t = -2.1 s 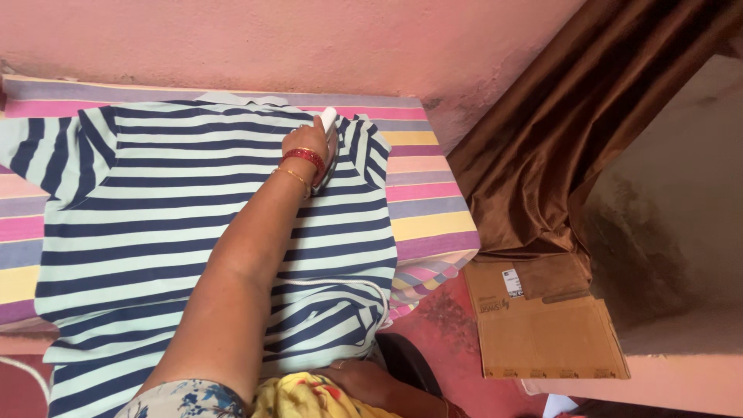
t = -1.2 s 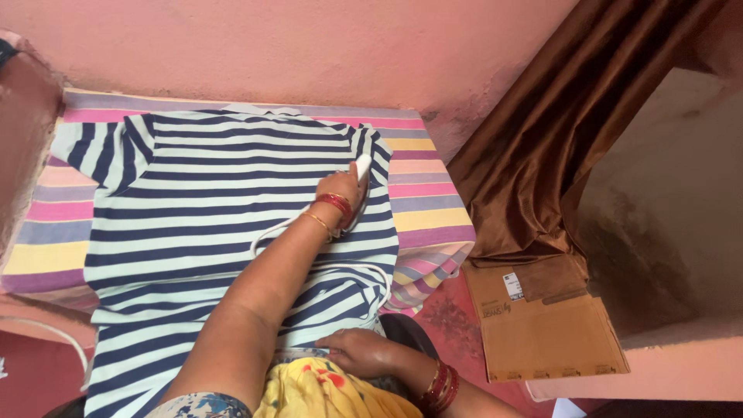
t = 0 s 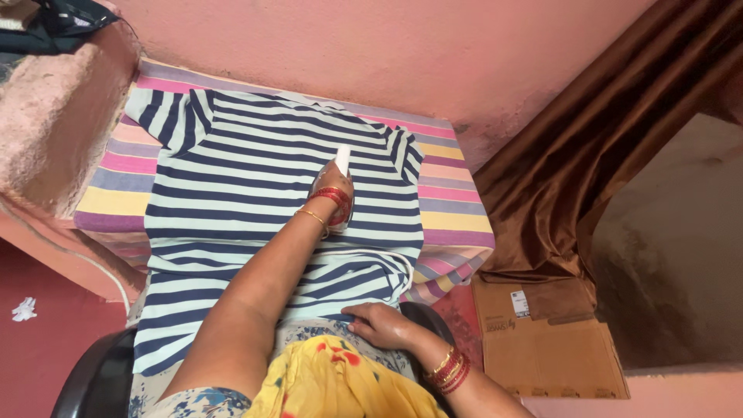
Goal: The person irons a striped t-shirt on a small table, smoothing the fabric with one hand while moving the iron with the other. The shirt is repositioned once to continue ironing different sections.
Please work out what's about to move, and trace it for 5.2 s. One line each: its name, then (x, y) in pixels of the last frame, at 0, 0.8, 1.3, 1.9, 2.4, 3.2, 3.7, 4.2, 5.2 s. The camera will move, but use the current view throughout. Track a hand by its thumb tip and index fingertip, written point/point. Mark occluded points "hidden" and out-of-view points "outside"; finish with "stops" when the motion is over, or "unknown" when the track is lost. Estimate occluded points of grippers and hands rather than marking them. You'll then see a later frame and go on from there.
white and chrome clothes iron: (338, 182) (340, 145) (356, 168) (370, 189) (362, 184) (353, 183) (355, 191) (340, 187) (290, 205)
left hand: (349, 177)/(339, 165) (346, 137)/(336, 130) (365, 164)/(354, 143) (383, 185)/(372, 160) (350, 190)/(341, 176) (272, 258)/(276, 253) (259, 233)/(266, 227) (257, 238)/(263, 237) (256, 240)/(261, 235)
right hand: (351, 328)/(344, 311) (353, 333)/(340, 321) (349, 331)/(339, 317) (349, 330)/(341, 316) (366, 278)/(363, 267) (366, 188)/(367, 167) (370, 185)/(373, 171) (354, 182)/(359, 173) (298, 195)/(304, 186)

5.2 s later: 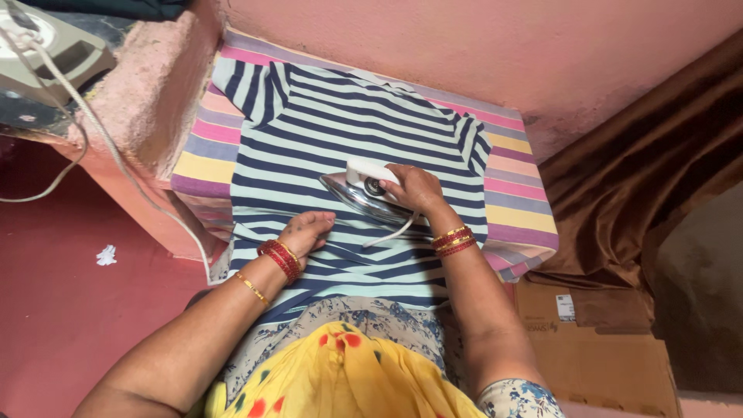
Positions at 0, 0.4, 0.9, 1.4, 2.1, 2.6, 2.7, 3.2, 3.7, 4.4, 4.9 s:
white and chrome clothes iron: (368, 192) (337, 188) (300, 185) (284, 169) (282, 158) (285, 146) (289, 151) (303, 152) (310, 142) (312, 121) (314, 106)
left hand: (332, 222)/(335, 218) (352, 247)/(356, 246) (342, 297)/(344, 279) (340, 300)/(343, 280) (336, 299)/(339, 282) (337, 300)/(338, 283) (337, 301)/(339, 285) (337, 302)/(340, 283) (335, 301)/(338, 282) (332, 297)/(335, 283) (331, 294)/(334, 281)
right hand: (379, 183)/(382, 175) (348, 179)/(351, 165) (311, 174)/(313, 159) (294, 161)/(307, 147) (290, 148)/(305, 139) (294, 139)/(311, 135) (298, 145)/(313, 137) (306, 146)/(323, 146) (311, 134)/(328, 136) (312, 112)/(327, 117) (315, 96)/(330, 100)

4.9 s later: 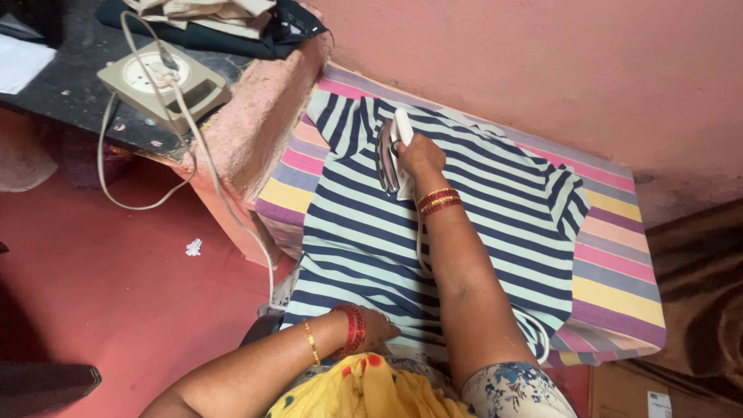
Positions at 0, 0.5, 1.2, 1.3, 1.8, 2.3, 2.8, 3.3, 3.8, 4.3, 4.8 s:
white and chrome clothes iron: (395, 153) (401, 194) (426, 211) (427, 204) (424, 178) (423, 161) (423, 151) (416, 186) (435, 222) (436, 196) (452, 196)
left hand: (384, 354)/(389, 338) (386, 357)/(393, 334) (384, 363)/(388, 341) (383, 363)/(389, 340) (378, 359)/(383, 343) (383, 355)/(388, 340) (368, 353)/(389, 343) (379, 362)/(385, 342) stops
right hand: (397, 145)/(411, 148) (406, 187)/(419, 188) (431, 203)/(445, 207) (432, 195)/(445, 198) (426, 170)/(440, 174) (425, 152)/(439, 158) (424, 141)/(436, 145) (419, 180)/(432, 179) (441, 224)/(456, 224) (442, 193)/(451, 189) (458, 196)/(475, 176)

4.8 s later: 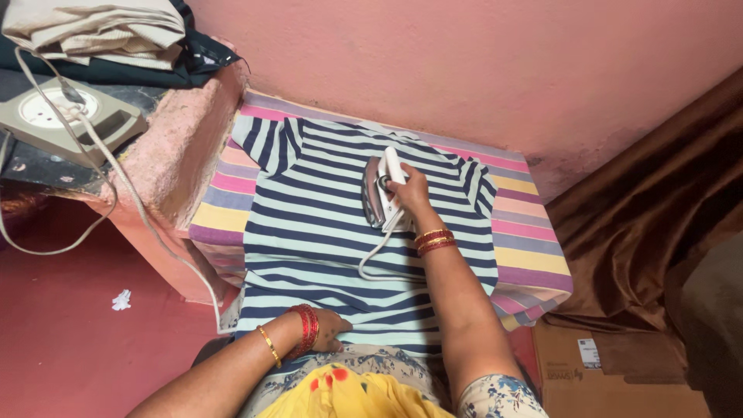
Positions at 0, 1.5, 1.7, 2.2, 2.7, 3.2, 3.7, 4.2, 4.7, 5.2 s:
white and chrome clothes iron: (383, 189) (378, 165) (375, 159) (380, 165) (392, 177) (401, 174) (413, 179) (421, 183) (427, 175) (439, 181)
right hand: (388, 188)/(401, 168) (380, 160)/(390, 139) (377, 152)/(387, 130) (382, 161)/(393, 140) (395, 170)/(411, 151) (402, 166)/(416, 148) (418, 174)/(430, 154) (424, 177)/(436, 158) (429, 169)/(443, 151) (441, 175)/(456, 158)

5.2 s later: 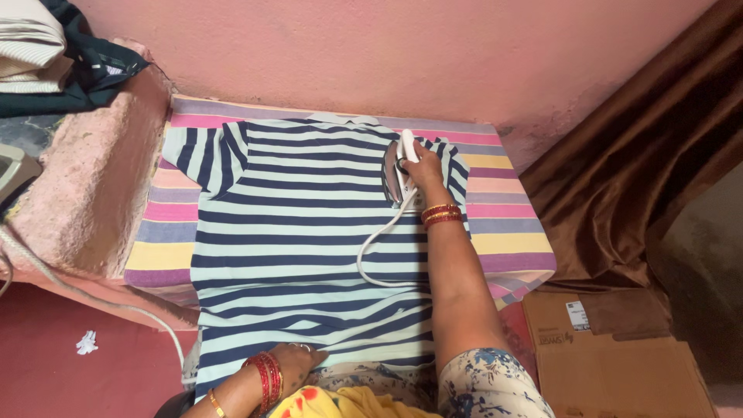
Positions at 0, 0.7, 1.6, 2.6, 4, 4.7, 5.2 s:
white and chrome clothes iron: (402, 170) (396, 163) (408, 169) (434, 174) (426, 181) (417, 176) (413, 163)
right hand: (403, 163)/(417, 141) (396, 156)/(408, 134) (410, 163)/(423, 142) (436, 169)/(451, 149) (431, 179)/(439, 154) (420, 170)/(430, 147) (416, 159)/(426, 136)

